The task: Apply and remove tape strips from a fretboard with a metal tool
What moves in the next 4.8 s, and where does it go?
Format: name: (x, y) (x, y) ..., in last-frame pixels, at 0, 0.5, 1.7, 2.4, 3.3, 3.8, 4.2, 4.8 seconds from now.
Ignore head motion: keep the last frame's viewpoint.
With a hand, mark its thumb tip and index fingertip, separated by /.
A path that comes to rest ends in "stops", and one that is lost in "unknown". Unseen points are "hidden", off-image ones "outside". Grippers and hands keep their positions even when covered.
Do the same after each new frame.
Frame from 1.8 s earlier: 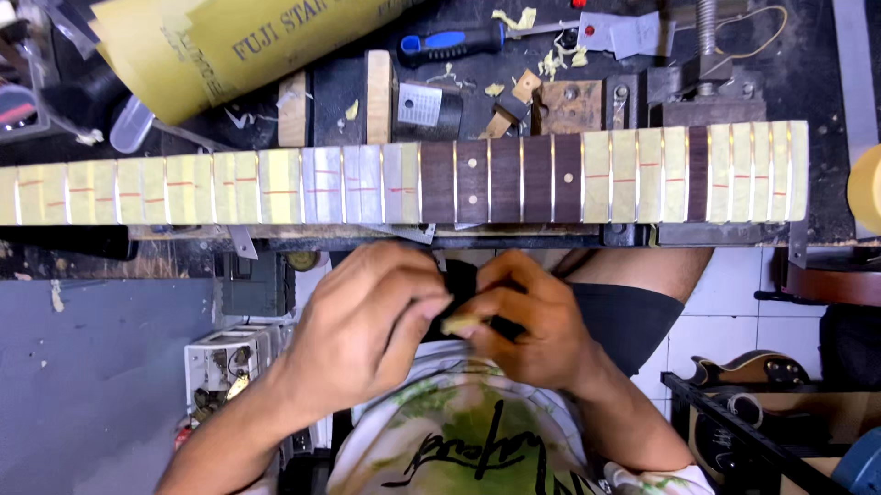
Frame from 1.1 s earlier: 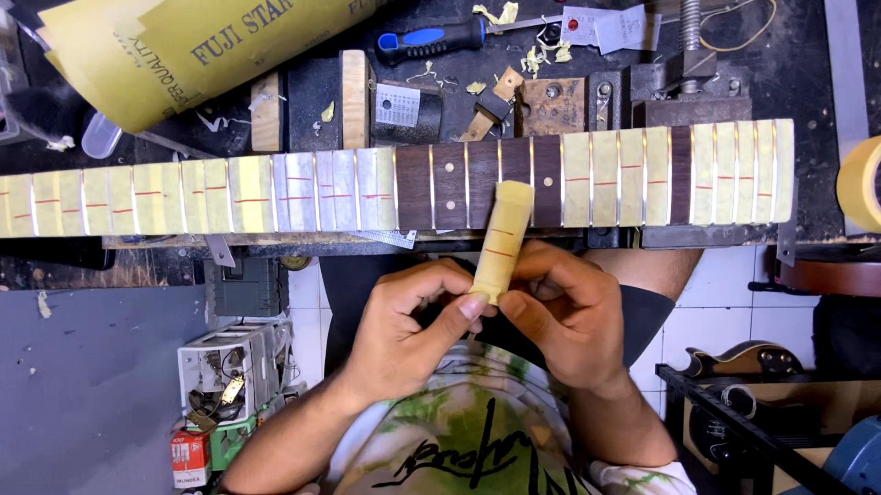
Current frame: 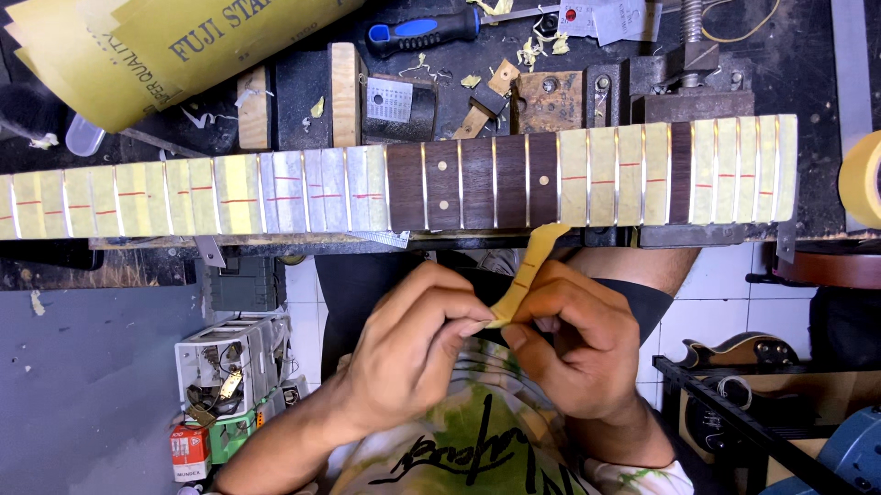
plain yellow masking tape strip: (526, 275) (525, 338) (537, 329) (528, 315) (532, 193) (538, 192) (543, 183) (541, 180)
curled yellow masking tape strip: (526, 275) (455, 329) (322, 220) stops
left hand: (469, 319)/(483, 311) (415, 312)/(430, 312) (334, 263)/(318, 242) (501, 301)/(489, 294) (551, 122)/(528, 136) (553, 120)/(530, 137) (557, 161)/(535, 170) (552, 193)/(565, 188)
right hand: (506, 316)/(522, 329) (579, 364)/(575, 356) (576, 341)/(567, 340) (573, 329)/(567, 327) (545, 251)/(538, 256) (550, 257)/(545, 262) (553, 273)/(546, 278) (530, 255)/(513, 270)

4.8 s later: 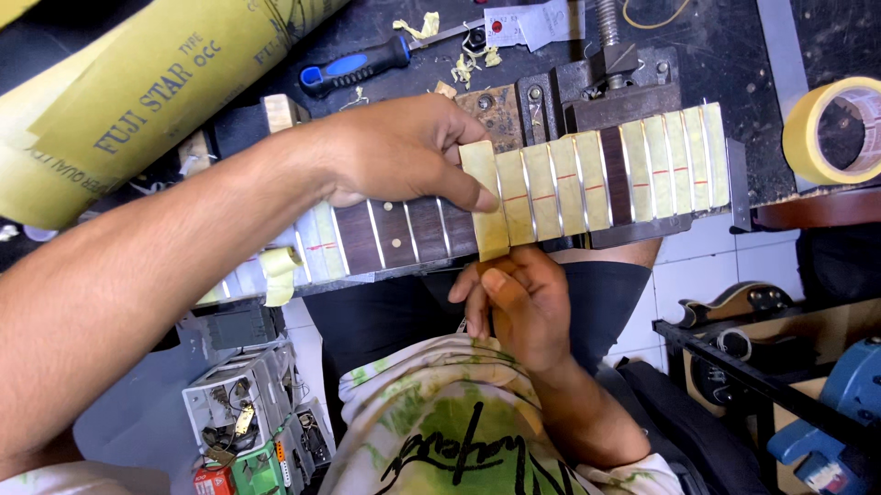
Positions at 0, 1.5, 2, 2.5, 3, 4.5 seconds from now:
left hand: (496, 212)/(509, 204) (488, 159)/(496, 177) (496, 155)/(486, 165) (479, 171)/(467, 185) (494, 150)/(473, 166) (487, 160)/(463, 177)
right hand: (490, 271)/(477, 286) (490, 255)/(466, 264) (497, 258)/(472, 265) (496, 262)/(472, 270) (667, 271)/(577, 170) (489, 353)/(492, 290)

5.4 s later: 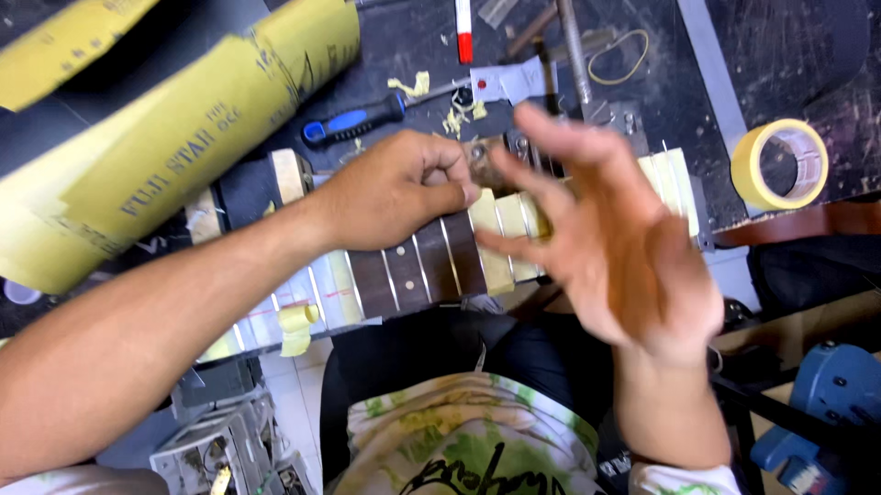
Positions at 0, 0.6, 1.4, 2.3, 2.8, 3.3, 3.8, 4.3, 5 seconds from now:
metal snap-off cutter blade: (699, 213) (699, 213) (699, 213) (701, 211) (705, 219) (747, 263) (556, 281) (504, 257) (499, 249)
left hand: (481, 189)/(456, 210) (467, 184)/(455, 208) (486, 205)/(475, 241) (482, 199)/(462, 211) (477, 200)/(460, 207) (487, 244)/(476, 177) (494, 206)/(458, 216) (474, 184)/(447, 216) (469, 187)/(441, 213)
right hand: (672, 218)/(547, 143) (643, 164)/(532, 96) (734, 391)/(642, 309) (721, 241)/(740, 246) (710, 241)/(737, 233) (724, 309)/(756, 258) (571, 320)/(582, 310) (523, 298)/(528, 251) (523, 285)/(510, 242)

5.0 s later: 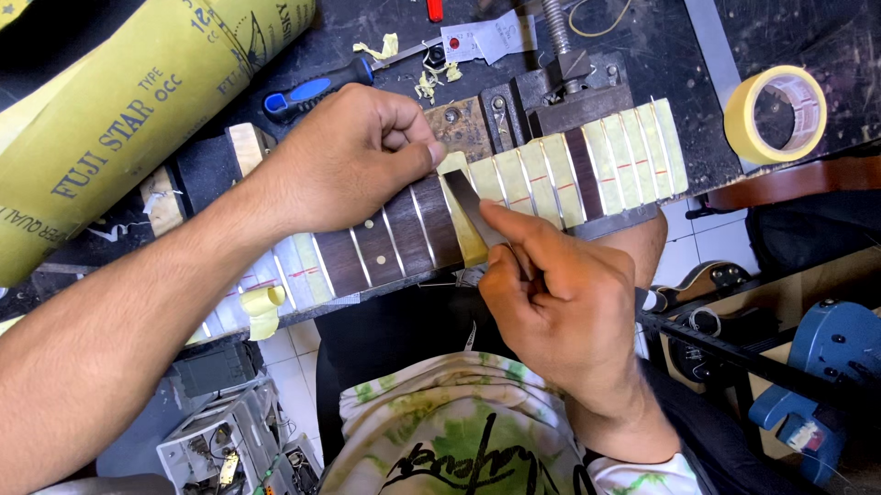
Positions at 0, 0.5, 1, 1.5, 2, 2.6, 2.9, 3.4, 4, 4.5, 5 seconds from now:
metal snap-off cutter blade: (474, 213) (495, 281) (522, 304) (513, 299) (515, 292) (516, 298) (510, 295) (514, 299) (510, 298) (500, 326) (519, 314)
left hand: (442, 150)/(413, 179) (442, 149)/(413, 178) (456, 218)/(451, 153) (454, 270)/(480, 145) (458, 267)/(478, 152) (454, 269)/(473, 154) (456, 286)/(486, 130) (467, 281)/(511, 138) (469, 284)/(510, 143) (447, 299)/(499, 200) (479, 262)/(472, 260)
right hand: (502, 251)/(485, 205) (527, 320)/(513, 281) (565, 344)/(553, 314) (547, 326)/(538, 289) (554, 320)/(544, 293) (557, 337)/(546, 308) (553, 333)/(542, 302) (559, 333)/(551, 302) (552, 332)/(540, 303) (554, 358)/(521, 327) (568, 342)/(549, 311)

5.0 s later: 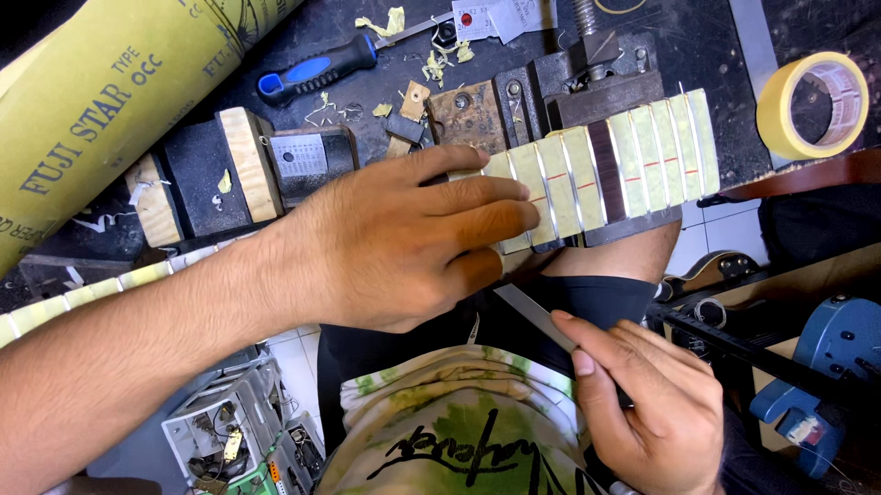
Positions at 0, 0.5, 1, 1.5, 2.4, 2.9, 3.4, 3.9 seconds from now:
metal snap-off cutter blade: (534, 315) (559, 300) (536, 237) (490, 200) (487, 226) (510, 280) (524, 307) (528, 304)
thin sliver of masking tape: hidden (422, 107) (428, 76) (422, 80) (418, 93) hidden hidden hidden
left hand: (493, 260)/(484, 256) (365, 39)/(355, 46) (410, 78)/(404, 83) (405, 93)/(396, 97) (410, 94)/(387, 98) (406, 86)/(404, 94) (429, 93)/(451, 92) (501, 220)/(462, 247)
right hand: (585, 347)/(565, 312) (609, 342)/(613, 309) (568, 288)/(571, 253) (510, 272)/(505, 230) (504, 320)/(492, 256) (505, 363)/(511, 306) (558, 375)/(542, 337) (557, 358)/(548, 327)

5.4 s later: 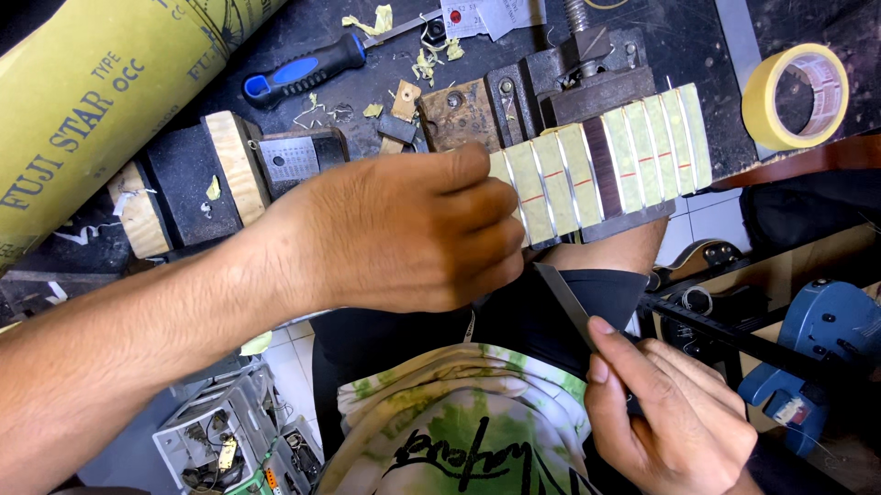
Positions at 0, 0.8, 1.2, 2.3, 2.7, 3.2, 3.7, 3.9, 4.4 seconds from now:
curled yellow masking tape strip: (256, 344) (256, 344) (256, 344) (256, 344) (256, 344) (256, 344) (256, 344) (238, 336) (231, 345)
metal snap-off cutter blade: (567, 302) (555, 304) (523, 263) (510, 260) hidden hidden hidden hidden hidden
thin sliver of masking tape: hidden (464, 112) (457, 99) (440, 66) hidden hidden hidden hidden hidden
left hand: (497, 247)/(480, 248) (401, 22)/(408, 61) (414, 6)/(416, 6) (426, 55)/(419, 57) (411, 96)/(397, 77) (373, 66)/(366, 62) (283, 337)/(282, 284) (259, 310)/(264, 281) (220, 329)/(246, 305)
right hand: (605, 349)/(599, 317) (594, 347)/(588, 319) (520, 285)/(520, 248) (525, 276)/(517, 216) (482, 242)/(423, 171) (492, 262)/(409, 136) (482, 241)/(428, 147) (485, 240)/(431, 151) (483, 242)/(433, 154)

